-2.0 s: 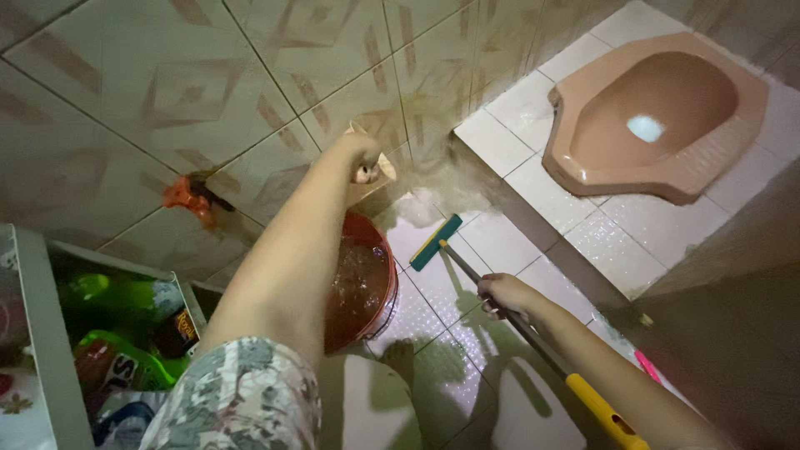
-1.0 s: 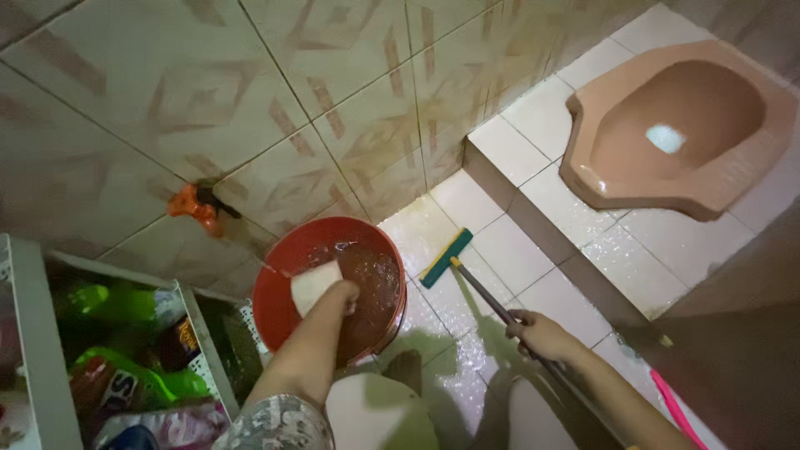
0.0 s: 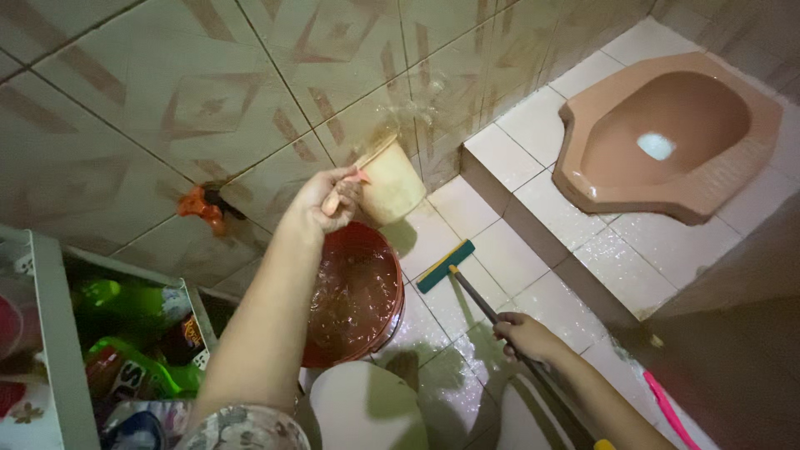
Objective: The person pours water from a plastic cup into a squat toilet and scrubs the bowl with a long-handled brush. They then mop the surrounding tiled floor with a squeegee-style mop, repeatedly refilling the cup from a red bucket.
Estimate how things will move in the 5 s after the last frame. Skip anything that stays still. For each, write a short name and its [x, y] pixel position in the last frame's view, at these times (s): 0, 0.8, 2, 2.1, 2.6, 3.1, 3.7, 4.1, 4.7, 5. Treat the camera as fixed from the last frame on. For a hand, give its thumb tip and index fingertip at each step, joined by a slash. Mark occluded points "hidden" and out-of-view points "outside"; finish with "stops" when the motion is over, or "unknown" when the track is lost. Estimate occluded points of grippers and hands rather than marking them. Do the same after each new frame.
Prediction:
beige plastic cup with handle: [388, 183] [318, 257] [343, 258] [346, 260] [352, 267] [359, 257] [362, 250] stops
long-handled green and yellow squeegee brush: [506, 330] [475, 276] [471, 270] [449, 276] [457, 284] [487, 255] [471, 243] [463, 251] [488, 240] [476, 242]
left hand: [355, 168]/[360, 176] [326, 279]/[321, 290] [345, 283]/[339, 294] [346, 281]/[341, 293] [354, 292]/[351, 300] [355, 288]/[349, 297] [361, 286]/[355, 293] [363, 283]/[361, 288] [364, 283]/[358, 294] [360, 285]/[353, 298]
right hand: [500, 328]/[495, 326] [471, 280]/[474, 266] [465, 282]/[470, 259] [458, 290]/[462, 269] [462, 277]/[449, 273] [493, 222]/[475, 221] [473, 220]/[459, 227] [464, 226]/[458, 227] [487, 186]/[480, 198] [479, 204]/[472, 208]

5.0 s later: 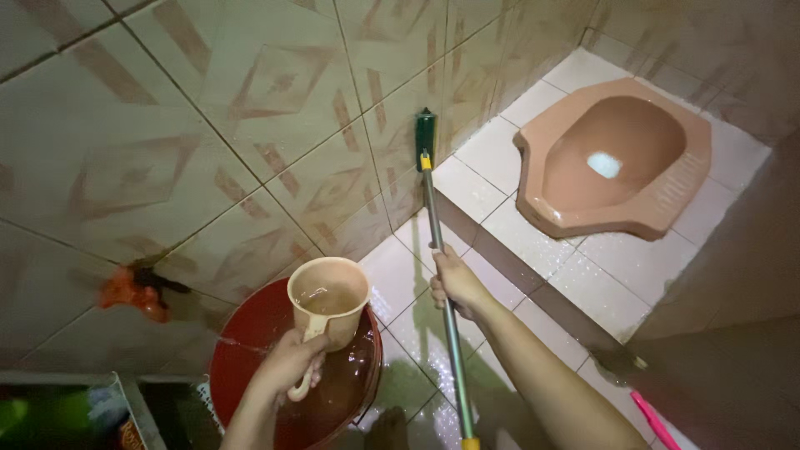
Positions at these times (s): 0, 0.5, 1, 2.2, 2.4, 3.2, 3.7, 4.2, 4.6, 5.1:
beige plastic cup with handle: [328, 300] [317, 316] [294, 330] [284, 357] [297, 350] [236, 277] [261, 281] [275, 374] [307, 366] [335, 352]
long-handled green and yellow squeegee brush: [444, 281] [423, 341] [442, 348] [463, 349] [464, 358] [434, 362] [478, 373] [452, 308] [557, 358] [498, 338]
left hand: [329, 338]/[322, 353] [318, 350]/[310, 364] [293, 360]/[290, 373] [318, 373]/[314, 376] [340, 367]/[341, 361] [241, 230]/[247, 238] [250, 280]/[248, 289] [270, 385]/[274, 393] [299, 377]/[299, 388] [336, 370]/[335, 380]
right hand: [444, 243]/[438, 247] [410, 339]/[409, 340] [413, 328]/[420, 322] [444, 334]/[443, 332] [464, 359]/[461, 351] [421, 356]/[426, 330] [475, 379]/[475, 358] [448, 319]/[445, 297] [563, 369]/[542, 345] [520, 362]/[500, 339]

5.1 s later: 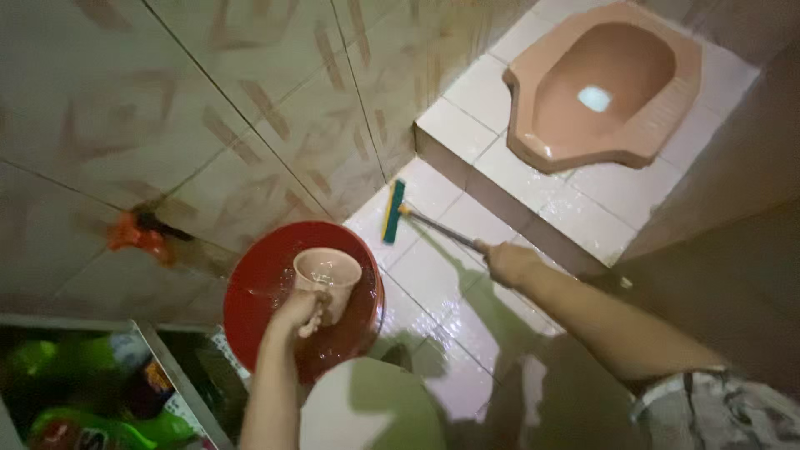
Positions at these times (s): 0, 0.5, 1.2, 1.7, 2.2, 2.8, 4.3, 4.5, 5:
beige plastic cup with handle: [326, 281] [339, 287] [319, 254] [392, 172] [411, 165] [408, 169] [423, 169] stops
long-handled green and yellow squeegee brush: [481, 249] [538, 281] [614, 184] [616, 187] [622, 180] [570, 181] [624, 257] [598, 250] [722, 258]
left hand: [330, 298]/[330, 306] [341, 301]/[338, 311] [321, 282]/[319, 289] [386, 192]/[382, 200] [410, 184]/[412, 185] [415, 186]/[413, 197] [426, 191]/[426, 193] stops
right hand: [504, 267]/[483, 250] [515, 285]/[514, 286] [594, 187]/[581, 172] [569, 178]/[569, 170] [590, 173]/[592, 175] [564, 184]/[557, 177] [599, 253]/[599, 235] [585, 247]/[585, 233] [739, 289]/[703, 247]

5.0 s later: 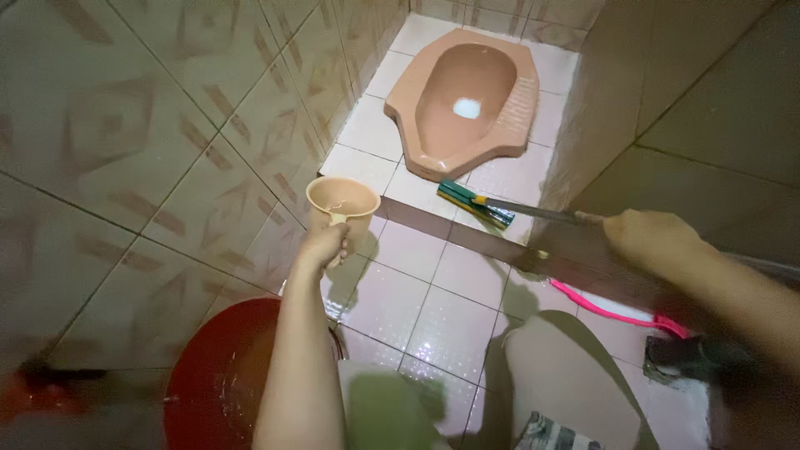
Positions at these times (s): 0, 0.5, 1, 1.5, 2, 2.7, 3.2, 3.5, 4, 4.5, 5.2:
beige plastic cup with handle: [341, 209] [342, 211] [346, 210] [345, 211] [347, 207] [348, 208] [357, 208] [360, 210] [358, 214] [357, 223] [343, 228]
long-handled green and yellow squeegee brush: [600, 221] [577, 206] [590, 207] [571, 227] [594, 227] [569, 229] [575, 232] [535, 258] [554, 326] [530, 227] [454, 282]
left hand: [345, 229]/[347, 233] [347, 230]/[346, 239] [347, 229]/[347, 241] [349, 230]/[349, 239] [350, 228]/[351, 235] [354, 228]/[353, 237] [359, 228]/[359, 238] [358, 229]/[357, 234] [359, 234]/[356, 241] [355, 242]/[350, 249] [341, 246]/[338, 256]
right hand: [618, 244]/[585, 215] [541, 213]/[526, 208] [551, 219]/[548, 210] [545, 229]/[545, 224] [579, 228]/[567, 226] [509, 228]/[507, 221] [518, 229]/[515, 227] [513, 250]/[513, 254] [555, 300]/[556, 282] [516, 210]/[529, 199] [451, 268]/[461, 269]

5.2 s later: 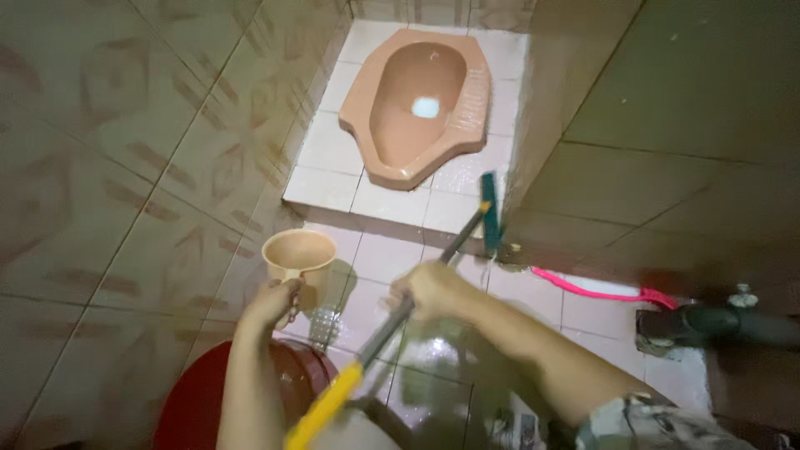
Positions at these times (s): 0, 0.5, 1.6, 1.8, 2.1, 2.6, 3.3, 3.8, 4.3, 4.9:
beige plastic cup with handle: [299, 262] [287, 263] [291, 258] [291, 255] [295, 255] [310, 247] [317, 246] [320, 254] [334, 251] [342, 251]
long-handled green and yellow squeegee brush: [402, 309] [406, 255] [408, 252] [420, 262] [464, 226] [465, 216] [480, 268] [571, 295] [535, 295] [507, 257]
left hand: [300, 281]/[299, 292] [289, 285]/[290, 294] [291, 281]/[290, 292] [290, 277]/[286, 292] [292, 278]/[287, 292] [310, 271]/[307, 281] [315, 269]/[309, 283] [319, 275]/[314, 289] [331, 268]/[327, 278] [337, 269]/[334, 280]
right hand: [397, 295]/[410, 293] [386, 262]/[405, 270] [402, 252]/[410, 256] [407, 264]/[409, 264] [452, 231]/[455, 229] [450, 214]/[463, 215] [466, 239]/[472, 230] [620, 268]/[583, 262] [537, 305]/[539, 308] [506, 286]/[516, 252]

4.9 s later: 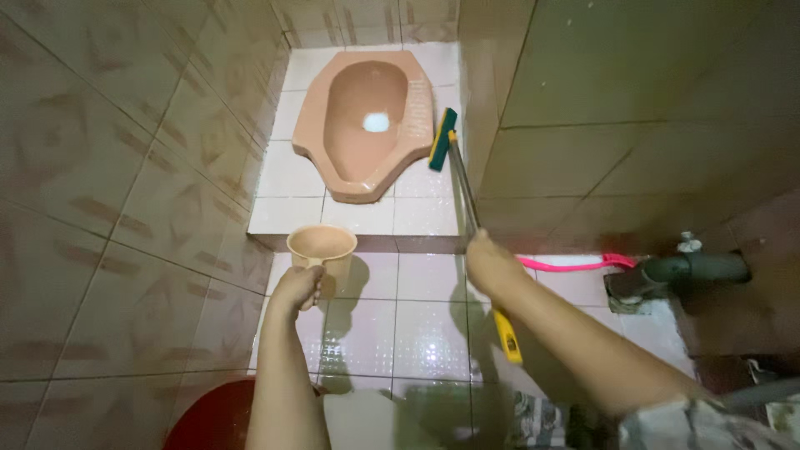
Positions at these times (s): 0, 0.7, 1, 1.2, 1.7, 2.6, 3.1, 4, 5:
beige plastic cup with handle: [321, 254] [313, 250] [308, 247] [305, 252] [301, 252] [301, 251] [296, 250] [286, 263] [284, 262]
long-handled green and yellow squeegee brush: [478, 238] [467, 226] [479, 288] [484, 287] [473, 304] [478, 298] [454, 315] [471, 300] [476, 307]
left hand: [319, 271]/[317, 283] [314, 268]/[313, 278] [307, 265]/[307, 275] [306, 267]/[305, 275] [302, 270]/[300, 277] [301, 267]/[298, 279] [296, 265]/[294, 275] [287, 274]/[289, 280] [283, 277]/[282, 287]
right hand: [480, 264]/[485, 232] [463, 260]/[464, 259] [485, 286]/[482, 321] [481, 310]/[491, 285] [486, 328]/[490, 346] [479, 327]/[480, 308] [469, 317]/[471, 353] [472, 308]/[467, 313] [484, 320]/[479, 327]

